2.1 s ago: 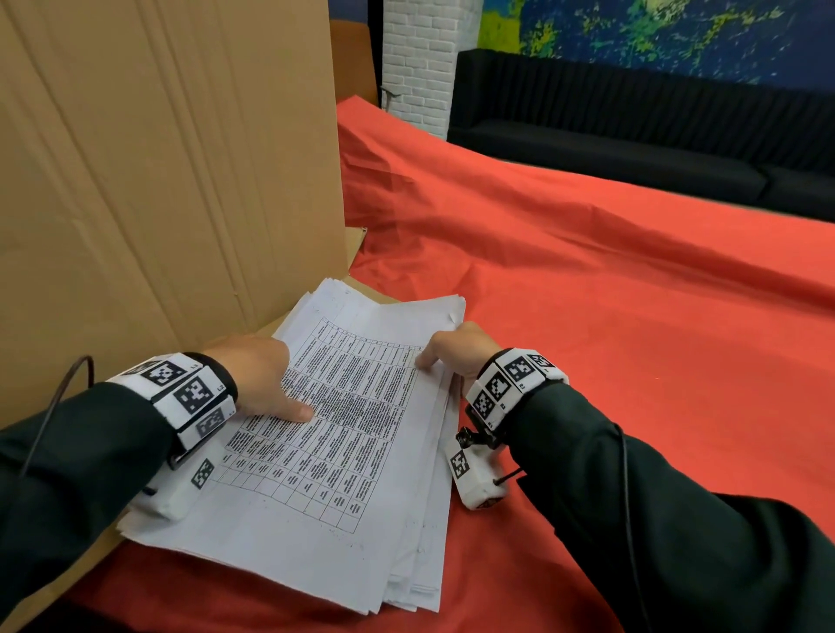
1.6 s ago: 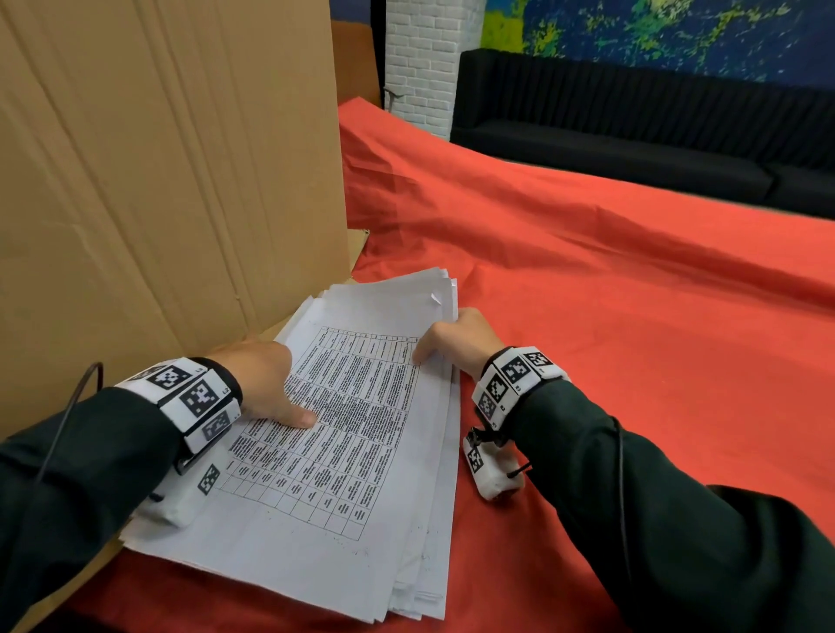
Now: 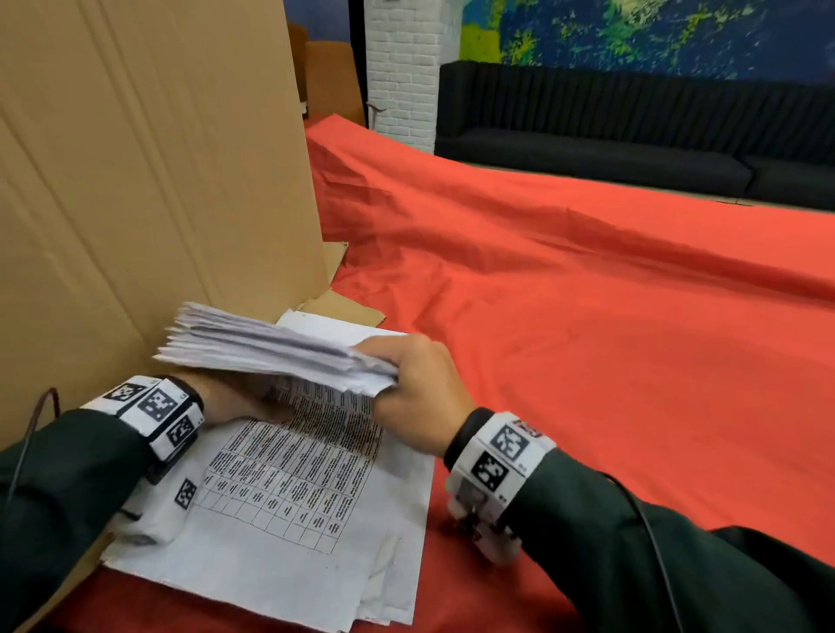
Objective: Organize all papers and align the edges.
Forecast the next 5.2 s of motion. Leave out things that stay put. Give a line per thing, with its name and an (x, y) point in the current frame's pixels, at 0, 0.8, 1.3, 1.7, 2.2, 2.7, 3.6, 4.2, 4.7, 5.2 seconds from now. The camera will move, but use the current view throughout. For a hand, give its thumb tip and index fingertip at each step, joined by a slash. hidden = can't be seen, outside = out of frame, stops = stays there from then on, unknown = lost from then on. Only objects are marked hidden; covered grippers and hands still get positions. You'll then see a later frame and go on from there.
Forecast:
stack of printed white papers: (298, 444) (317, 440) (406, 297) (728, 223) (758, 330) (832, 254) (806, 271) outside (777, 285) (743, 360)
left hand: (309, 421)/(270, 377) (306, 411)/(257, 366) (355, 285)/(344, 266) (675, 122)/(642, 81) (742, 248)/(695, 212) (804, 193)/(773, 182) (787, 215)/(759, 213) (741, 236)/(681, 160) (662, 248)/(658, 245) (648, 316)/(623, 300)
right hand: (369, 382)/(357, 391) (396, 365)/(395, 345) (502, 242)/(497, 211) outside outside outside outside outside outside outside

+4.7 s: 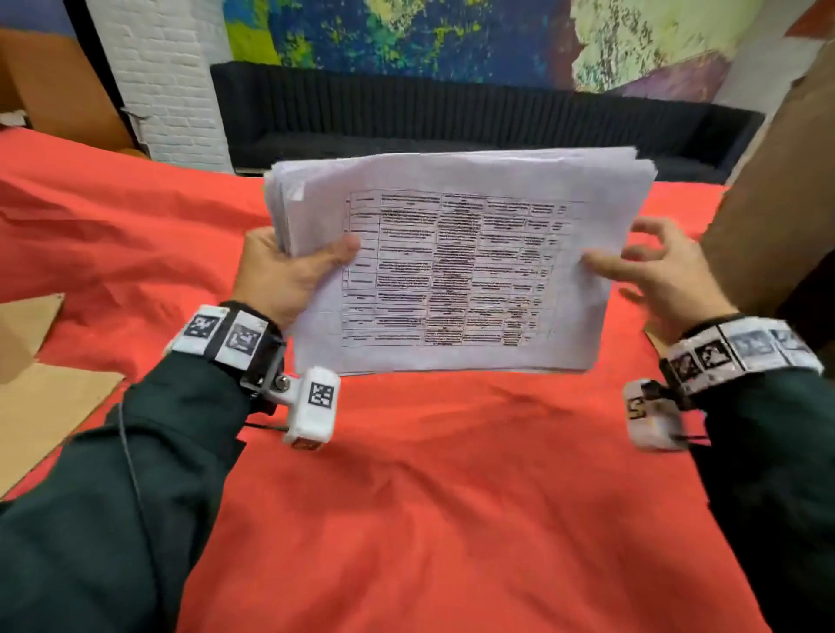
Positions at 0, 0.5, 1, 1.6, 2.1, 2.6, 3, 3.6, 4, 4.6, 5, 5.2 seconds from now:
stack of printed white papers: (454, 264) (456, 329) (462, 320) (461, 330) (458, 328) (457, 327) (466, 312) (479, 295) (537, 231) (497, 245) (480, 284) (473, 284)
left hand: (362, 248)/(355, 246) (381, 309)/(363, 299) (386, 291)/(367, 277) (322, 226)/(345, 239) (387, 272)/(366, 260) (381, 309)/(367, 285) (384, 323)/(372, 296) (387, 332)/(363, 300) (502, 209)/(466, 169) (445, 193)/(437, 184) (434, 256)/(417, 241) (435, 259)/(419, 255)
right hand: (575, 262)/(606, 234) (550, 323)/(549, 294) (556, 314)/(561, 293) (562, 289)/(569, 230) (548, 294)/(535, 232) (572, 298)/(583, 288) (572, 292)/(588, 261) (567, 292)/(568, 262) (575, 157)/(611, 143) (543, 211)/(548, 195) (519, 263)/(528, 240) (507, 274)/(521, 248)

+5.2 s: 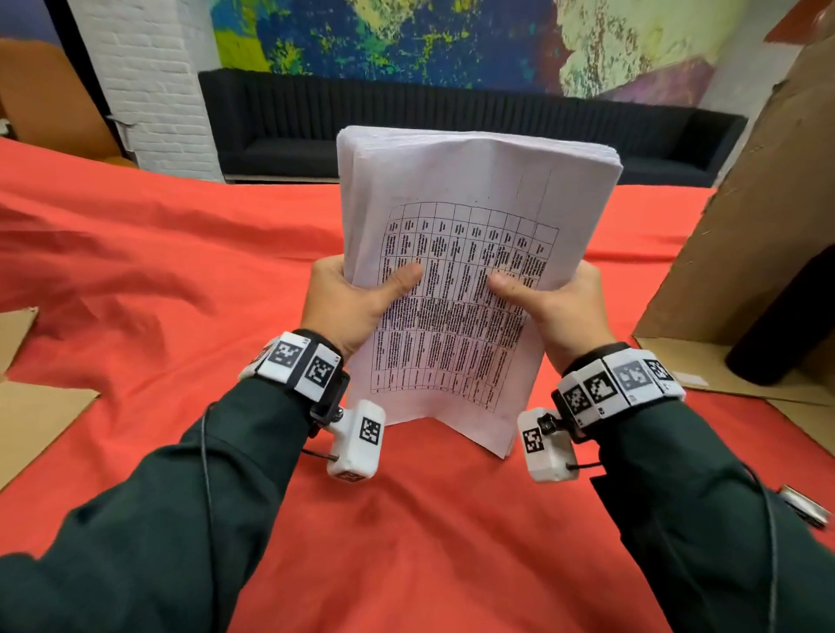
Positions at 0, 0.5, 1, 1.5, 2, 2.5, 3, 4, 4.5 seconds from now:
stack of printed white papers: (457, 294) (461, 294) (463, 292) (376, 259) (373, 276) (396, 273) (436, 321) (434, 340) (423, 346)
left hand: (417, 269)/(401, 264) (422, 280)/(404, 261) (425, 280)/(408, 269) (349, 248)/(331, 268) (342, 285)/(347, 298) (338, 296)/(355, 286) (332, 244)/(318, 224) (356, 311)/(349, 277) (331, 305)/(327, 275)
right hand: (491, 283)/(505, 257) (492, 268)/(492, 245) (494, 275)/(496, 254) (493, 324)/(497, 311) (572, 286)/(552, 261) (525, 287)/(552, 273) (535, 281)/(557, 251) (484, 293)/(473, 248) (506, 333)/(512, 293)

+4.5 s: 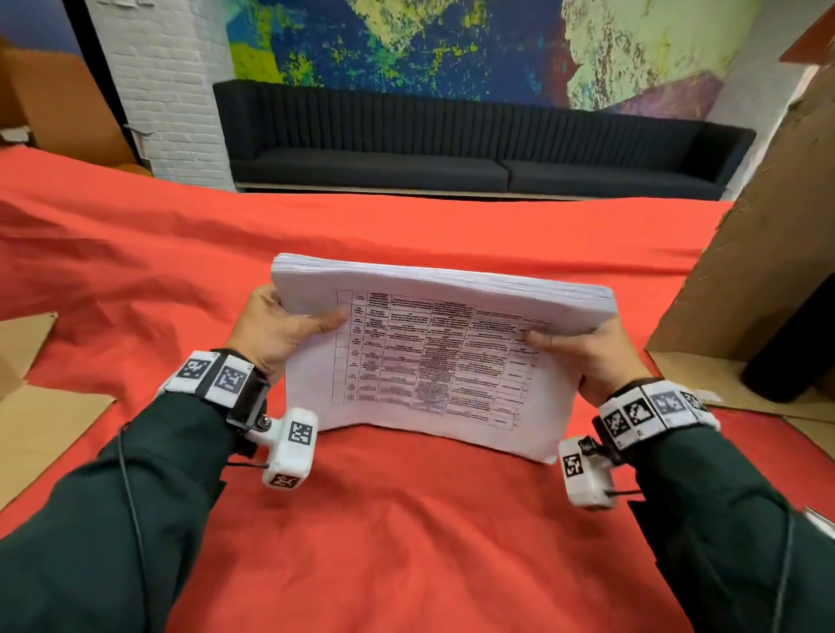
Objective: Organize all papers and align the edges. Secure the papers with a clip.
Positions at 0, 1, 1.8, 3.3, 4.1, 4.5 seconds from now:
stack of printed white papers: (437, 359) (438, 351) (451, 360) (440, 465) (442, 484) (446, 490)
left hand: (348, 318)/(343, 287) (327, 400)/(336, 359) (374, 349)/(362, 314) (399, 434)/(349, 325) (501, 406)/(471, 399) (527, 383)/(478, 387)
right hand: (520, 347)/(525, 307) (527, 355)/(521, 324) (547, 356)/(551, 322) (532, 440)/(521, 419) (518, 420)/(509, 415) (515, 416)/(526, 422)

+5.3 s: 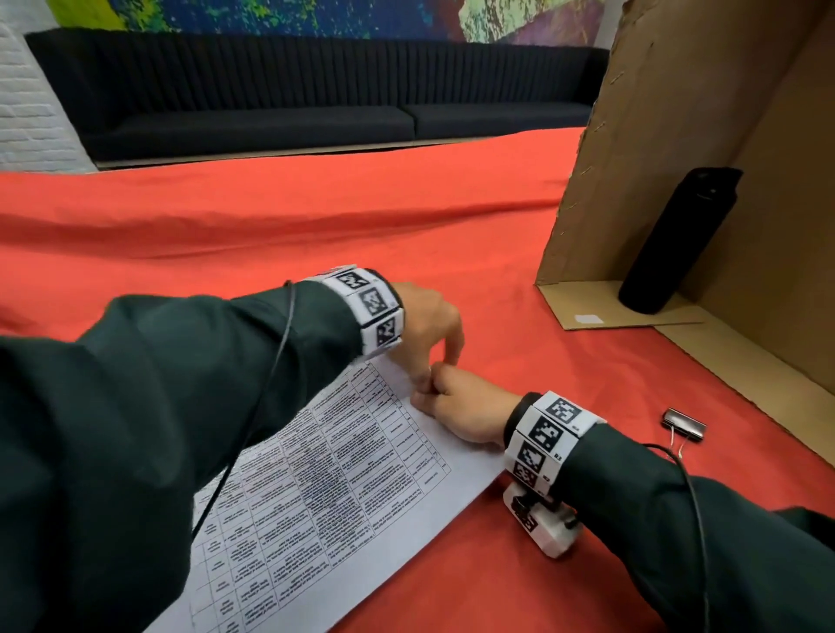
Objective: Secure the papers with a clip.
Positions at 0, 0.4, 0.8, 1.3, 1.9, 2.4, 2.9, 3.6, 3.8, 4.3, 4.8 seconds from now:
black binder clip: (682, 427) (682, 427) (682, 427) (548, 384) (422, 347) (418, 349) (422, 351) (425, 348) (426, 350) (418, 345) (470, 337)
left hand: (433, 387)/(452, 364) (413, 391)/(407, 385) (414, 393)/(402, 382) (413, 381)/(395, 364) (403, 379)/(402, 350) (408, 373)/(417, 351) (409, 376)/(421, 356) (412, 375)/(426, 352) (410, 377)/(419, 356) (407, 374)/(419, 350) (412, 369)/(462, 299)
right hand: (410, 393)/(421, 401) (412, 405)/(416, 413) (645, 421)/(657, 396) (549, 396)/(531, 378) (436, 355)/(443, 346) (457, 356)/(445, 351) (466, 345)/(459, 344) (461, 360)/(448, 349) (457, 363)/(448, 351) (467, 357)/(449, 342) (481, 339)/(486, 339)

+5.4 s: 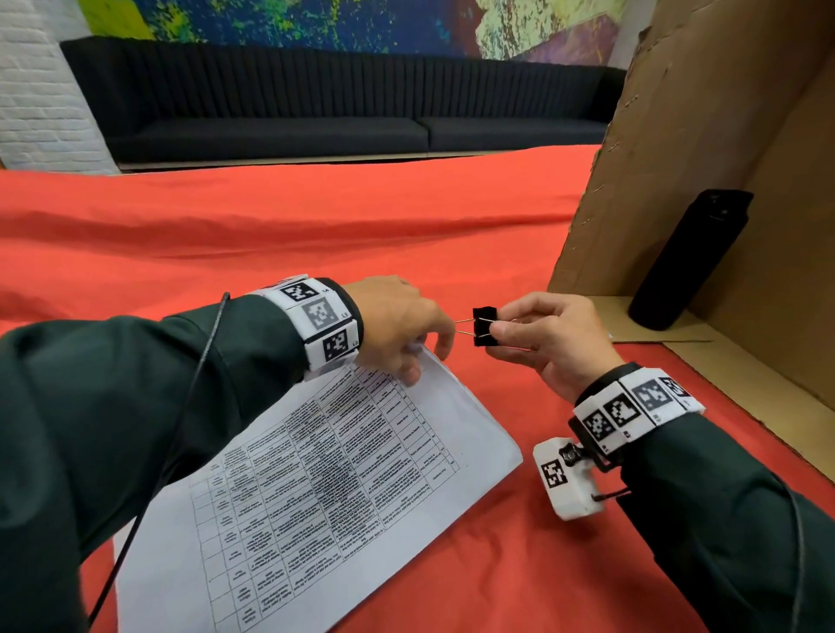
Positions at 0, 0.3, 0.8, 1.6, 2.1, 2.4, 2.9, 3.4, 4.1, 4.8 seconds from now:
stack of printed white papers: (326, 483) (328, 480) (325, 482) (330, 476) (331, 475) (330, 473) (333, 479) (329, 449) (311, 409) (331, 432)
black binder clip: (484, 326) (453, 341) (503, 400) (444, 367) (437, 372) (433, 370) (438, 370) (421, 326) (286, 307) (300, 330)
left hand: (414, 375)/(439, 353) (409, 370)/(444, 342) (409, 374)/(403, 348) (417, 375)/(409, 350) (417, 372)/(433, 329) (416, 371)/(441, 326) (388, 359)/(367, 379) (361, 317)/(350, 339) (260, 393)/(255, 407) (247, 428)/(244, 440)
right hand: (492, 336)/(501, 326) (459, 356)/(470, 344) (506, 387)/(512, 391) (466, 357)/(463, 347) (451, 358)/(479, 330) (440, 357)/(455, 338) (446, 354)/(445, 361) (442, 346)/(440, 355) (387, 416)/(378, 411) (425, 446)/(420, 432)

